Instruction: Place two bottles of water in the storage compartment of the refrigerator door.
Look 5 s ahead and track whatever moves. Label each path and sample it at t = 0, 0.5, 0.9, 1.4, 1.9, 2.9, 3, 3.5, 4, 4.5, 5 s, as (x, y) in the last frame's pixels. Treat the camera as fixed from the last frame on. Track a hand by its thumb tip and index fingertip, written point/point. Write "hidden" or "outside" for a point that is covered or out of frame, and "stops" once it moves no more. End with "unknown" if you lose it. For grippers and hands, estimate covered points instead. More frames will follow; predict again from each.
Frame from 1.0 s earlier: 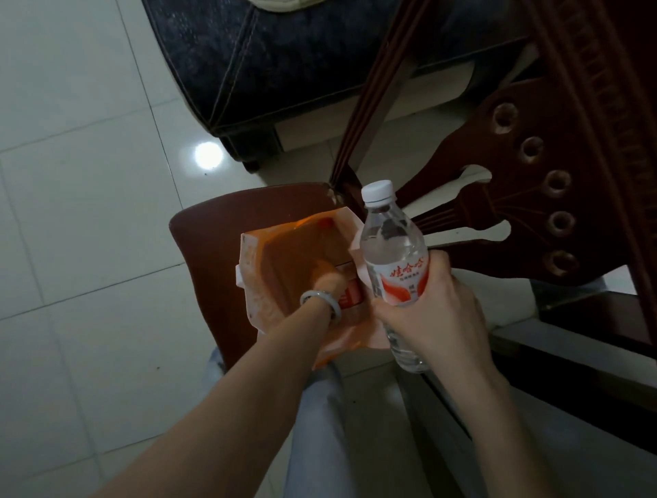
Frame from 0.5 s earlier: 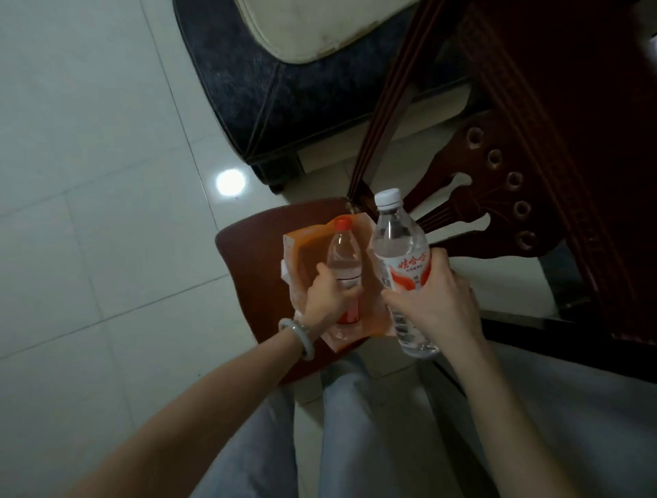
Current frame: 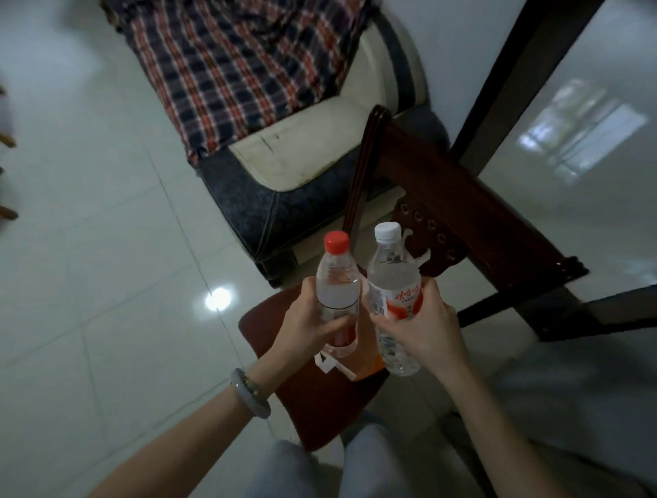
white-capped water bottle: (395, 296) (422, 490) outside hidden hidden hidden hidden hidden hidden hidden hidden
red-capped water bottle: (338, 293) (383, 316) (517, 479) outside outside outside outside outside outside stops
left hand: (355, 318)/(333, 284) (343, 468)/(345, 388) outside unknown
right hand: (370, 321)/(403, 287) outside outside unknown

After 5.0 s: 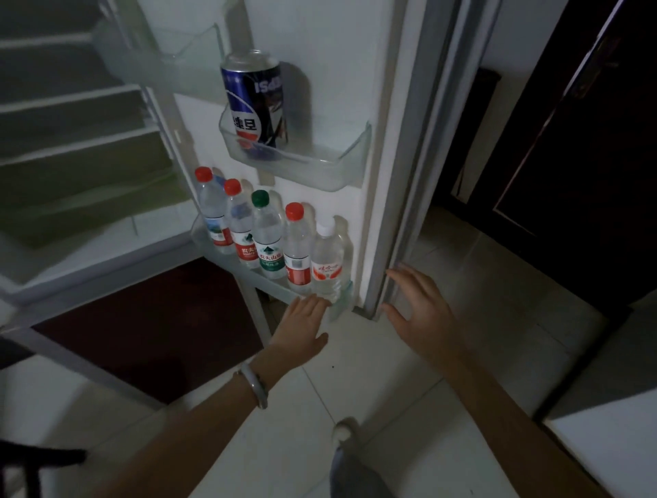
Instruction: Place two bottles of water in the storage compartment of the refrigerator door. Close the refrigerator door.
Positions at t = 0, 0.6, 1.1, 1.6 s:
refrigerator door: (308, 113) (124, 169) (1, 125) outside
left hand: (326, 332)/(328, 301) (140, 439)/(95, 390) outside outside
right hand: (386, 301)/(391, 274) (187, 426)/(197, 345) outside outside

